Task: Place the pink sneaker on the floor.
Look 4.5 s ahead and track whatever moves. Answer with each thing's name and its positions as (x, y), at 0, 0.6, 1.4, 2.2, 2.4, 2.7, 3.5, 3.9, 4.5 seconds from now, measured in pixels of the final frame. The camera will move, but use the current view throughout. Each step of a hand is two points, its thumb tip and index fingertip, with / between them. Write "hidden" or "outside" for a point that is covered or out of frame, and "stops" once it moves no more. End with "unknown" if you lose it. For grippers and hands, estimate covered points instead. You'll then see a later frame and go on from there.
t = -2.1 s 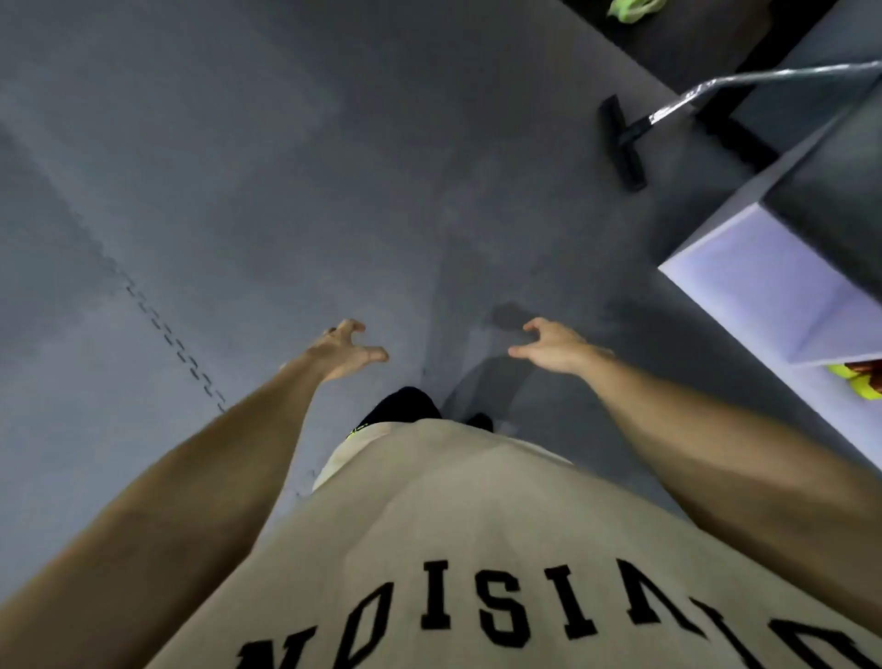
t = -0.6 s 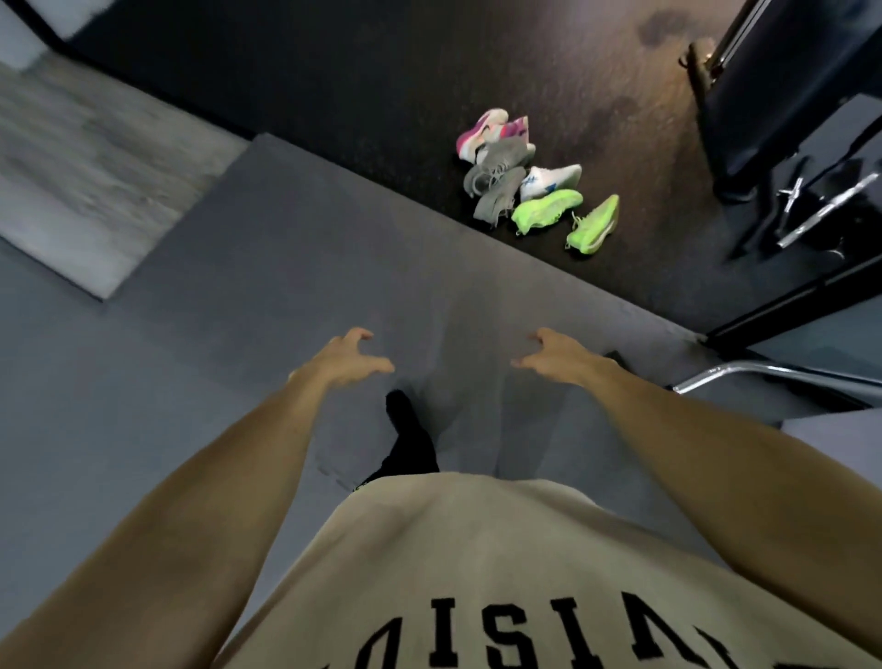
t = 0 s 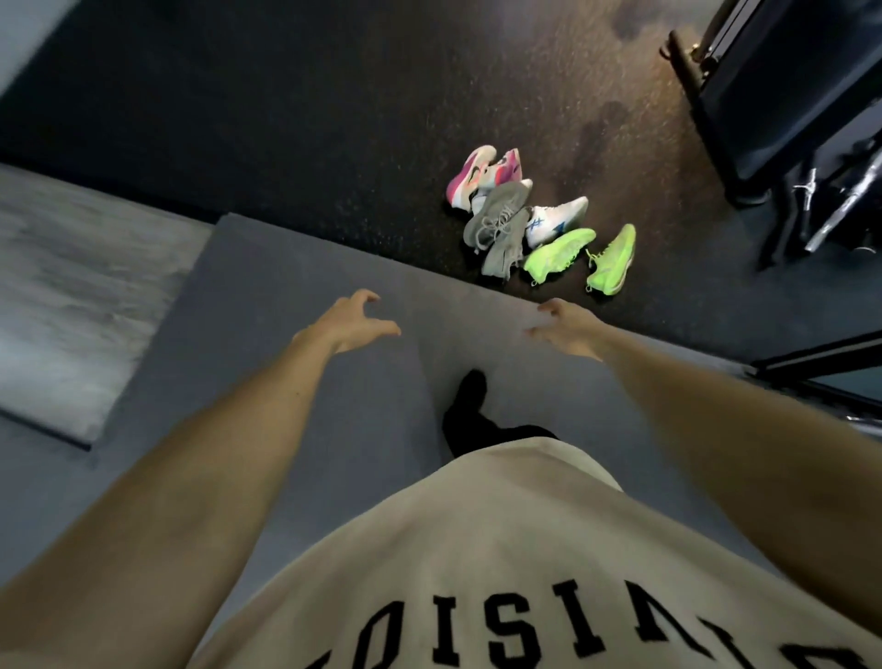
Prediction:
pink and white sneaker: (469, 177) (469, 177) (469, 177) (469, 177) (469, 177) (471, 174) (434, 154) (401, 154) (393, 182)
pink and white sneaker: (503, 171) (503, 171) (503, 171) (503, 171) (503, 171) (504, 158) (469, 145) (441, 157) (425, 165)
left hand: (401, 321)/(378, 295) (356, 149)/(347, 139) (405, 60)/(402, 56) (463, 171)/(461, 169) (468, 185)/(464, 180) (472, 195)/(463, 182) (426, 157)/(422, 164) (397, 156)/(393, 167) (387, 186)/(386, 193)
right hand: (522, 324)/(537, 301) (450, 164)/(473, 161) (467, 55)/(488, 61) (485, 154)/(494, 156) (488, 160)/(496, 163) (486, 162)/(498, 154) (476, 155)/(480, 155) (441, 167)/(448, 169) (428, 175)/(430, 180)

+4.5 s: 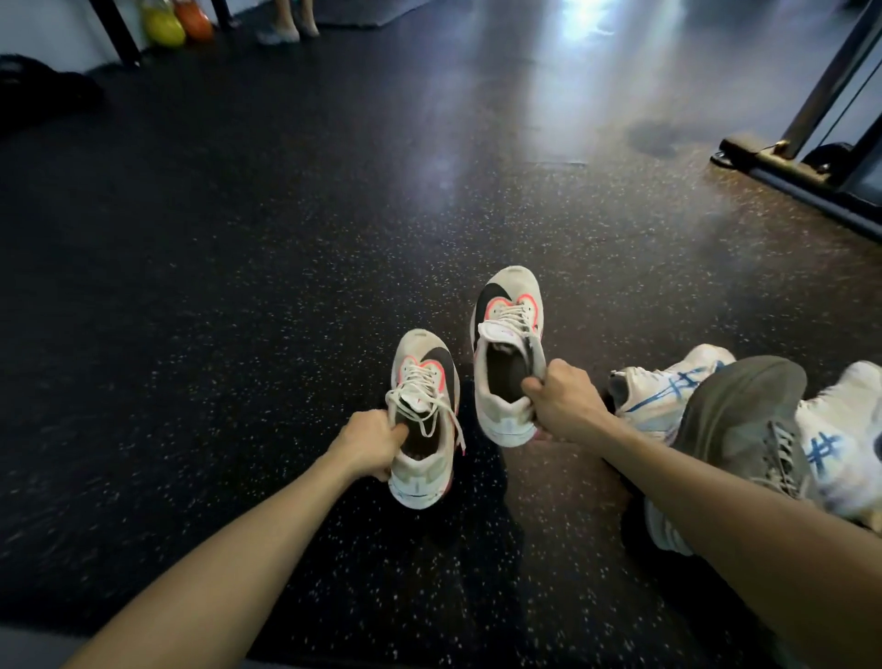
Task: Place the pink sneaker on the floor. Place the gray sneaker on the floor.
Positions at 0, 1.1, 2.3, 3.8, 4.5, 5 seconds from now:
pink and white sneaker: (423, 417) (446, 448) (430, 429) (427, 418) stops
pink and white sneaker: (507, 355) (490, 311) (363, 431) (345, 395) stops
gray sneaker: (735, 441) (735, 441) (735, 441) (735, 441) (742, 446) (682, 420)
gray sneaker: (822, 565) (822, 565) (822, 565) (822, 565) (801, 573) (794, 515)
left hand: (399, 426)/(397, 443) (462, 329)/(448, 336) (329, 440)/(319, 451) (766, 476)/(713, 451) (732, 485)/(707, 465) (665, 421)/(643, 428)
right hand: (528, 381)/(542, 395) (506, 332)/(520, 355) (450, 457)/(451, 436) outside (822, 589)/(845, 610) (804, 505)/(834, 512)

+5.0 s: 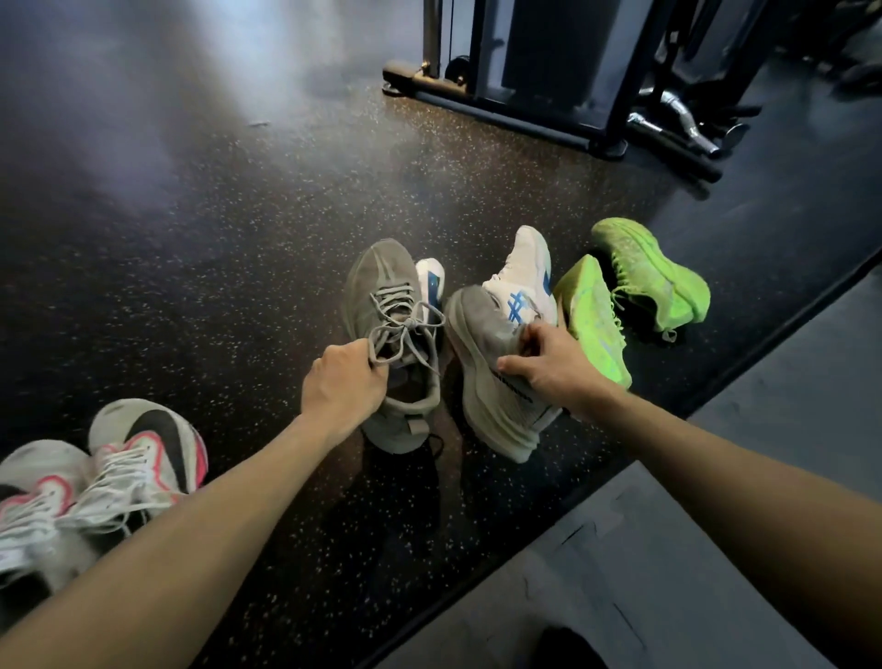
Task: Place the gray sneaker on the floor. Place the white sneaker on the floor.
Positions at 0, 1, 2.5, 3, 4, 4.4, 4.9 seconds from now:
gray sneaker: (394, 342) (232, 444) (241, 404) stops
gray sneaker: (493, 372) (298, 410) (329, 428) stops
white sneaker with blue stripes: (430, 284) (430, 284) (430, 284) (430, 284) (445, 316) (444, 322) (449, 338)
left hand: (381, 351)/(372, 365) (196, 470)/(198, 471) (246, 364)/(243, 362) (328, 319)/(328, 325) (428, 336)/(419, 346) (427, 337)/(421, 346) (436, 361)/(423, 361)
right hand: (494, 362)/(513, 355) (285, 414)/(285, 404) (318, 329)/(334, 339) (433, 250)/(443, 253) (490, 305)/(532, 284) (504, 291)/(523, 285) (557, 278)/(563, 280)

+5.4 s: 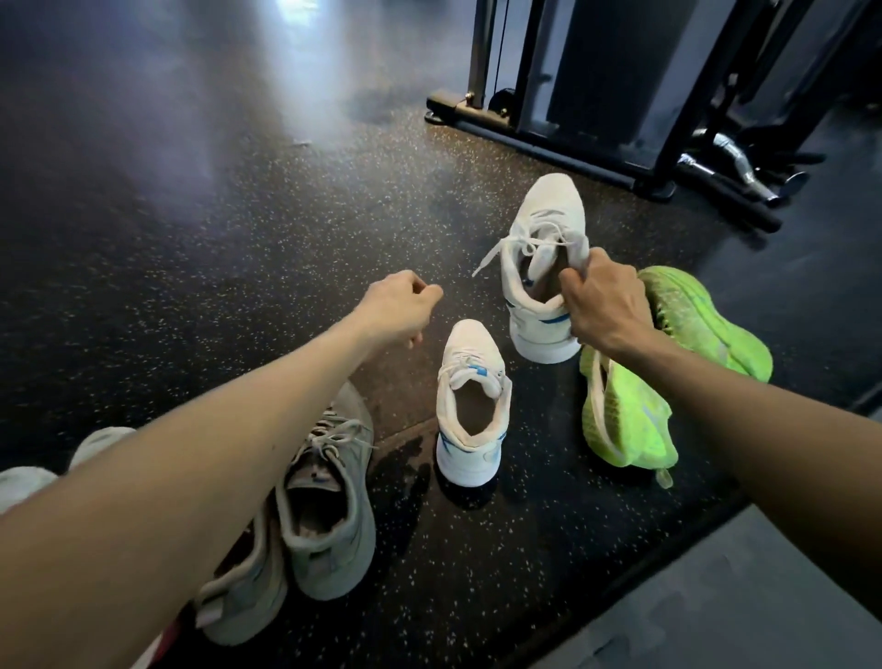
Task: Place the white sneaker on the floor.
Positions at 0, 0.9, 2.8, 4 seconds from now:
white sneaker with blue stripes: (471, 403) (471, 403) (474, 428) (514, 428)
white sneaker with blue stripes: (544, 268) (386, 274) (409, 444) (451, 424)
left hand: (437, 284)/(429, 299) (354, 288)/(351, 297) (385, 457)/(386, 462) (631, 339)/(597, 316)
right hand: (570, 268)/(581, 279) (469, 341)/(500, 320) (506, 429)/(513, 413) (737, 283)/(748, 279)

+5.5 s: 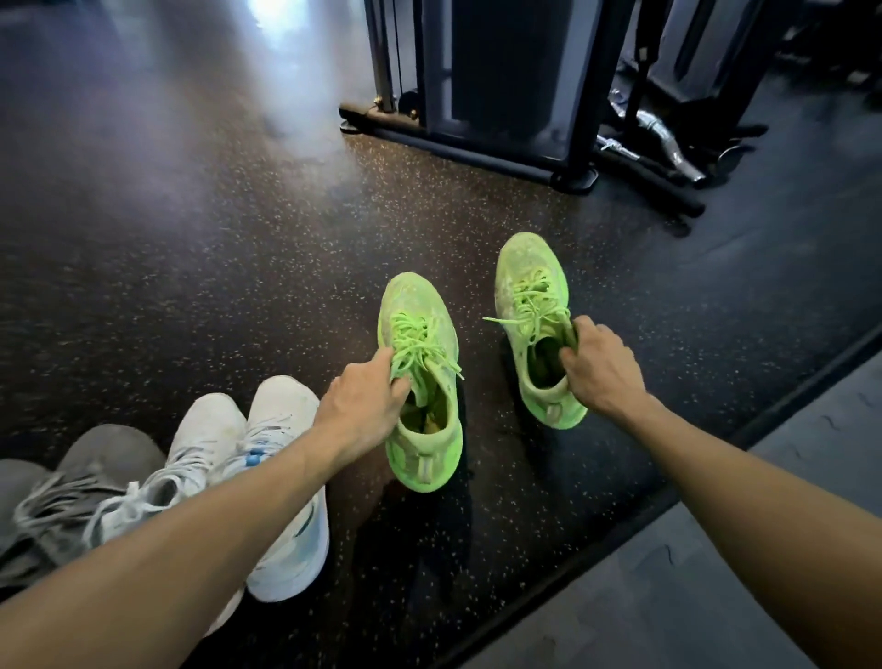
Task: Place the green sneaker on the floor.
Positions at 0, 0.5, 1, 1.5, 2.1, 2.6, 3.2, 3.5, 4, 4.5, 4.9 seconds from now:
neon green sneaker: (420, 381) (434, 445) (445, 475) (445, 475) (444, 468) (455, 444) (427, 447) (431, 449) (428, 450) (423, 459) (428, 457)
neon green sneaker: (539, 328) (497, 304) (449, 267) (354, 269) (339, 366) (362, 441) (371, 451) (368, 453) (364, 458) stops
left hand: (403, 372)/(390, 375) (425, 435)/(413, 426) (427, 294)/(413, 267) (331, 254)/(319, 237) (307, 345)/(303, 340) (334, 432)/(336, 409) (384, 471)/(349, 468) unknown
right hand: (564, 344)/(571, 343) (530, 319)/(540, 321) (484, 296)/(495, 295) (384, 291)/(402, 303) (484, 487)/(491, 457) (503, 456)/(500, 442) (469, 446)/(466, 444) (477, 455)/(470, 446) (467, 439)/(463, 405) (410, 552)/(449, 511) (447, 513)/(444, 506)

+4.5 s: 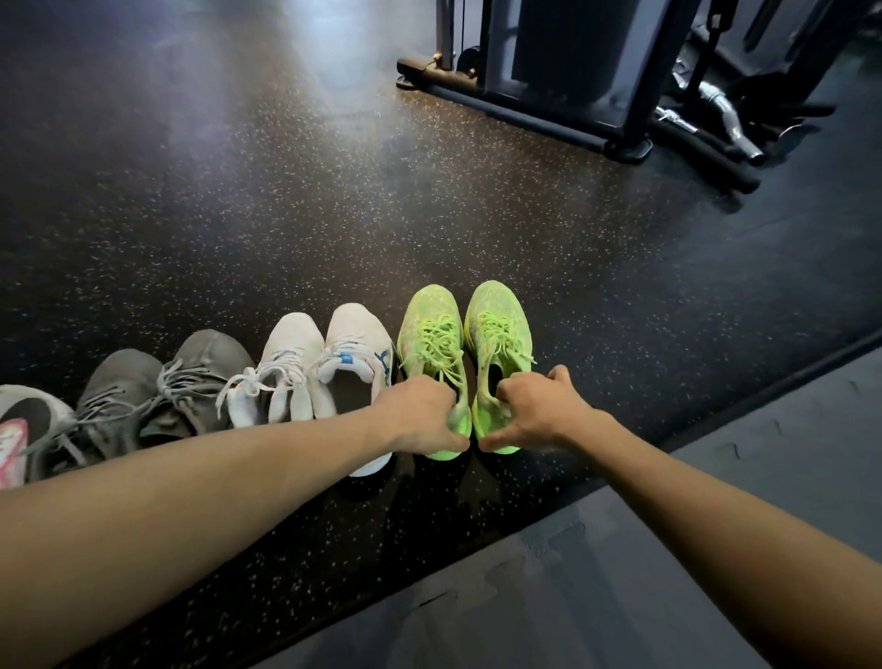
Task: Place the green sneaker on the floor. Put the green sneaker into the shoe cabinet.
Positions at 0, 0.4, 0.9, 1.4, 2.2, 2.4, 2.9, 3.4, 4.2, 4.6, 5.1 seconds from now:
neon green sneaker: (499, 361) (500, 364) (500, 297) outside hidden hidden hidden hidden hidden hidden hidden
neon green sneaker: (433, 366) (434, 367) (429, 297) outside hidden hidden hidden hidden hidden hidden hidden
left hand: (469, 439)/(436, 422) (458, 433)/(443, 422) (450, 357)/(434, 344) outside unknown
right hand: (476, 441)/(508, 415) (504, 419)/(503, 412) (503, 355)/(504, 344) outside unknown

